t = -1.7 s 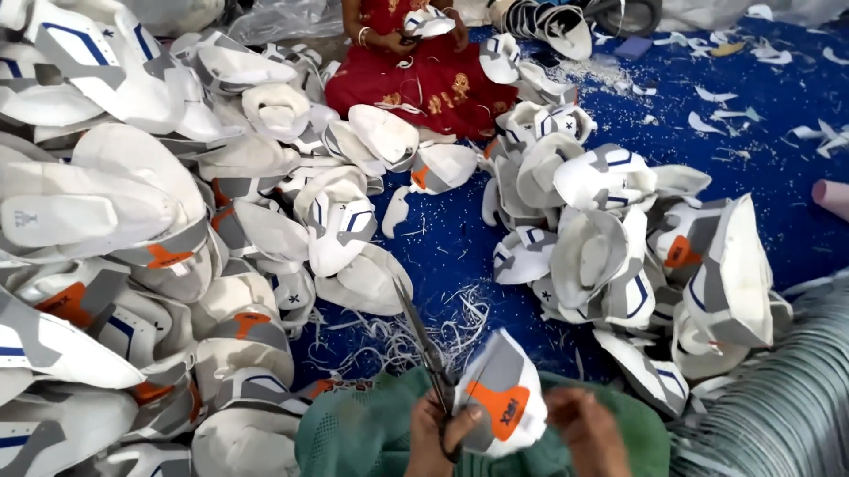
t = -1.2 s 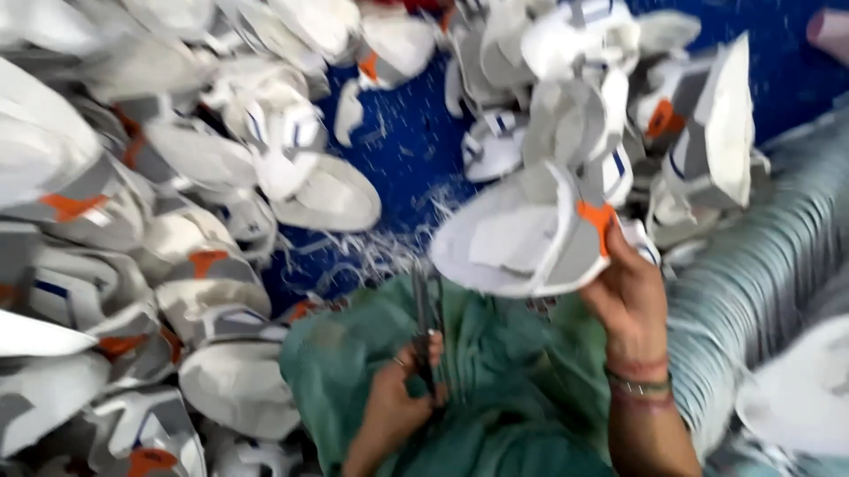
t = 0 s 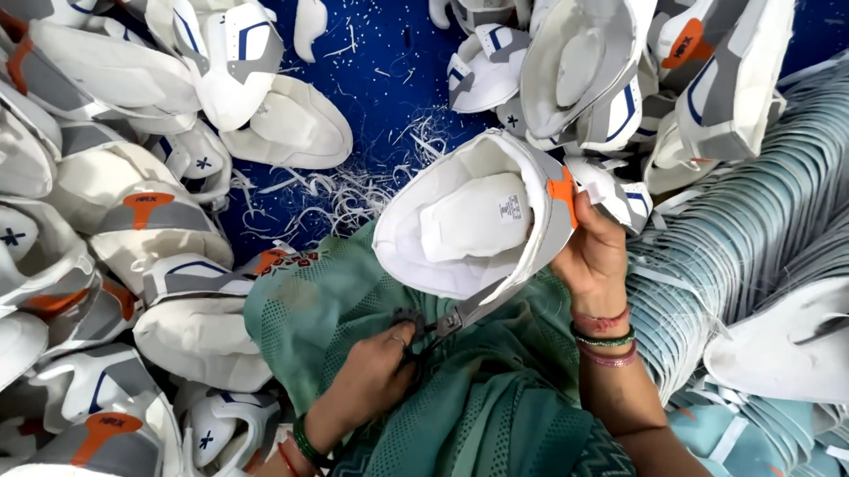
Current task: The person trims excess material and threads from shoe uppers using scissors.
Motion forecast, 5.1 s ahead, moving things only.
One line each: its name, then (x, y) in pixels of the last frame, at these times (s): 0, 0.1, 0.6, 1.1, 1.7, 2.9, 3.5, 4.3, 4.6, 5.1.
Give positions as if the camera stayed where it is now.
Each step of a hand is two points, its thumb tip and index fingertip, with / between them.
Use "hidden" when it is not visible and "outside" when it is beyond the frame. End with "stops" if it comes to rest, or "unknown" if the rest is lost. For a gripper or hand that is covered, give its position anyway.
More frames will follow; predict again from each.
black-handled metal scissors: (444, 326) (448, 325) (458, 313) (462, 307) (469, 302) (469, 295) (459, 293) (367, 233) (357, 246) (402, 251)
white and grey shoe upper with orange heel: (474, 219) (475, 216) (471, 209) (475, 202) (482, 191) (499, 197) (515, 174) (434, 253) (427, 261) (463, 223)
left hand: (410, 368)/(416, 335) (413, 371)/(417, 338) (425, 364)/(422, 329) (430, 367)/(423, 334) (439, 365)/(433, 345) (437, 368)/(456, 343) (438, 358)/(453, 339) (431, 278)/(412, 266) (412, 279)/(396, 267) (462, 284)/(443, 266)
right hand: (585, 197)/(561, 171) (587, 198)/(562, 171) (581, 212)/(558, 179) (581, 220)/(565, 184) (576, 237)/(568, 194) (558, 273)/(531, 234) (512, 263)/(511, 233) (746, 426)/(635, 339) (689, 181)/(581, 133) (520, 246)/(485, 235)

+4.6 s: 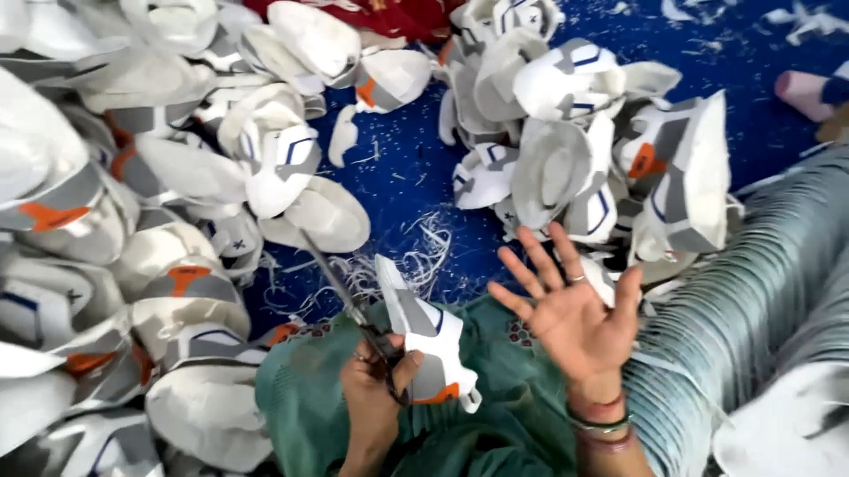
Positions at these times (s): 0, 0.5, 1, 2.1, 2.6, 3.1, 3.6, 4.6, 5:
black-handled metal scissors: (363, 322) (405, 327) (430, 397) (459, 378) (451, 369) (433, 381) (446, 382) (441, 345) (465, 377)
white and grey shoe upper with orange heel: (427, 338) (460, 303) (515, 265) (519, 280) (517, 290) (511, 296) (505, 308) (520, 315) (533, 304)
left hand: (413, 355)/(398, 343) (459, 359)/(442, 342) (442, 444)/(437, 429) (452, 431)/(431, 423) (449, 434)/(439, 423) (444, 451)/(445, 434) (454, 451)/(456, 439) (460, 409)/(448, 357) (441, 435)/(445, 411)
right hand: (642, 273)/(554, 232) (512, 326)/(480, 315) (551, 325)/(540, 288) (501, 368)/(506, 338) (489, 382)/(491, 354) (504, 388)/(504, 357) (504, 401)/(500, 378) (577, 335)/(557, 323) (553, 363)/(552, 316)

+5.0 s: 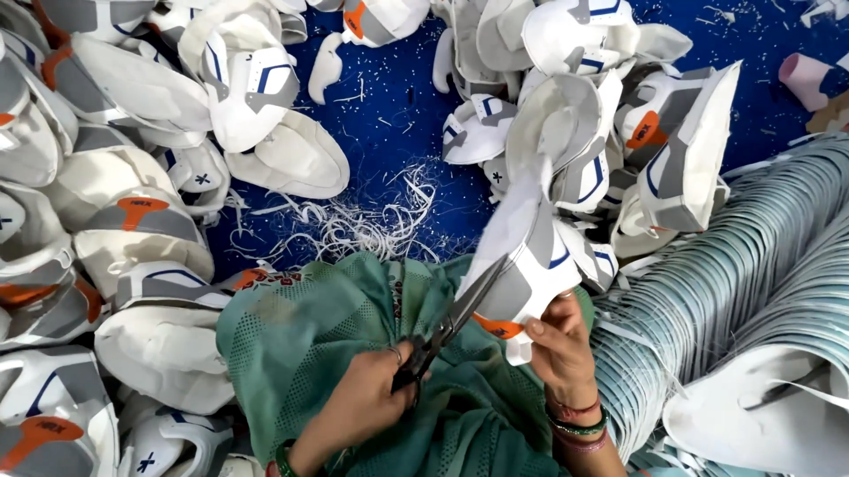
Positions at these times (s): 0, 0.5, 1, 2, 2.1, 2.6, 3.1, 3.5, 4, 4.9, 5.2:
black-handled metal scissors: (443, 331) (445, 331) (442, 332) (434, 336) (409, 322) (453, 360) (445, 354) (358, 296) (394, 263) (343, 270) (400, 306)
white and grey shoe upper with orange heel: (520, 262) (511, 266) (511, 255) (527, 237) (527, 243) (508, 257) (501, 247) (475, 278) (478, 278) (466, 260) (516, 231)
left hand: (414, 387)/(420, 364) (419, 393)/(405, 340) (425, 399)/(412, 369) (413, 394)/(411, 378) (403, 388)/(414, 368) (403, 420)/(407, 389) (405, 412)/(413, 394) (403, 357)/(386, 312) (442, 319)/(430, 306) (398, 301)/(389, 295) (402, 365)/(419, 347)
right hand: (534, 323)/(538, 276) (538, 329)/(538, 282) (515, 329)/(520, 286) (490, 315)/(500, 281) (519, 309)/(532, 276) (554, 336)/(549, 301) (537, 332)/(538, 291) (567, 258)/(521, 242) (516, 310)/(492, 281) (513, 288)/(492, 268) (526, 272)/(533, 241)

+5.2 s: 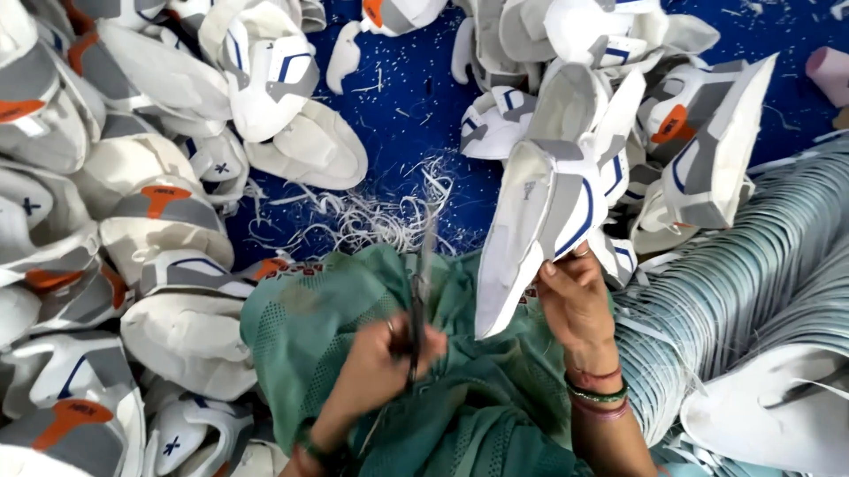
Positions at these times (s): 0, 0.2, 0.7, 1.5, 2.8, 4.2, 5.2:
black-handled metal scissors: (418, 298) (467, 345) (471, 345) (469, 340) (395, 289) (444, 326) hidden
white and grey shoe upper with orange heel: (537, 225) (542, 222) (534, 228) (541, 238) (515, 253) (516, 267) hidden
left hand: (419, 357)/(437, 340) (447, 430)/(470, 387) (467, 421)/(481, 387) (460, 405)/(469, 385) (425, 364)/(423, 338) (441, 389)/(453, 368) unknown
right hand: (547, 268)/(554, 235) (544, 264)/(552, 231) (527, 279)/(539, 246) (527, 289)/(539, 264) (553, 267)/(546, 244) (536, 291)/(531, 286) (376, 375)/(356, 374)

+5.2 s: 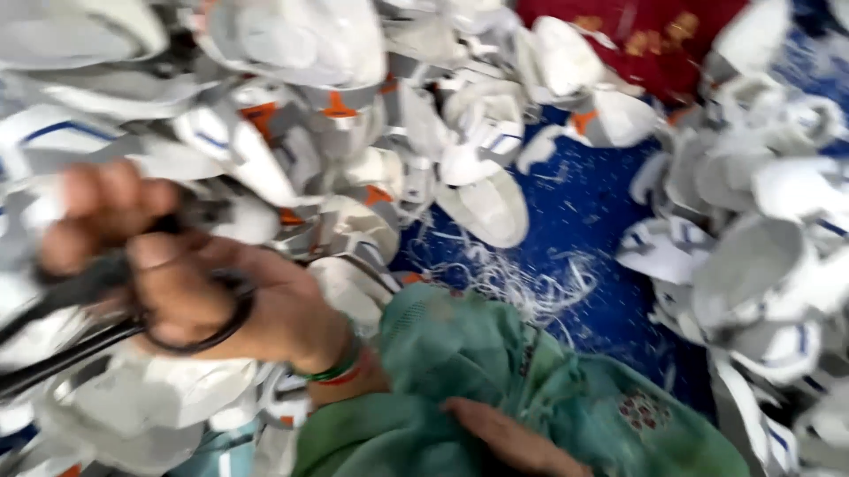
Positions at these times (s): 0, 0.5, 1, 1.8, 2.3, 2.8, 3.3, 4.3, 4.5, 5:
black-handled metal scissors: (73, 325) (399, 259) (556, 393) (536, 399) outside (831, 473) outside (600, 344) (619, 352) (555, 399)
white and grey shoe upper with blue stripes: hidden hidden hidden (764, 405) outside outside outside (681, 466) (705, 462) (695, 438)
left hand: (155, 247)/(76, 217) (428, 313)/(430, 299) (540, 434)/(553, 435) (527, 432)/(539, 436) outside outside outside (613, 389)/(606, 373) (622, 399)/(623, 388) (513, 401)/(522, 385)

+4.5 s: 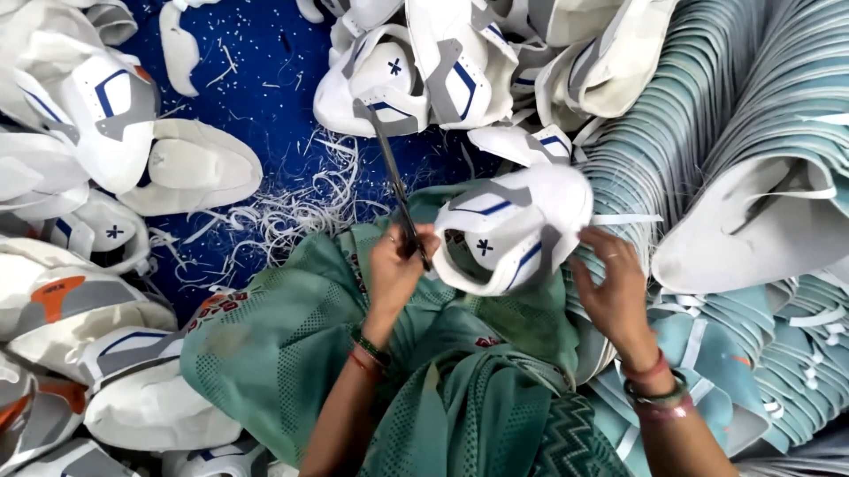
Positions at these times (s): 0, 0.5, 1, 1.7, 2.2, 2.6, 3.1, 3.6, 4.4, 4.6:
black-handled metal scissors: (401, 205) (392, 290) (423, 268) (427, 259) (446, 260) (455, 254) (451, 255) (448, 277) (442, 222) (447, 217)
white and grey shoe upper with blue stripes: (511, 232) (495, 220) (483, 217) (480, 214) (482, 215) (476, 220) (476, 217) (478, 219) (534, 216) (532, 218)
left hand: (432, 241)/(427, 231) (364, 326)/(358, 309) (386, 296)/(383, 270) (399, 291)/(397, 272) (411, 296)/(406, 270) (414, 274)/(414, 263) (413, 277)/(413, 265) (407, 299)/(409, 284) (470, 262)/(458, 253) (468, 262)/(455, 256)
right hand: (574, 260)/(582, 235) (477, 262)/(472, 236) (509, 247)/(508, 224) (561, 205)/(558, 198) (517, 217)/(521, 216) (519, 222)/(523, 219) (528, 207)/(529, 208) (501, 203)/(498, 187) (592, 226)/(605, 208) (591, 323)/(582, 321)

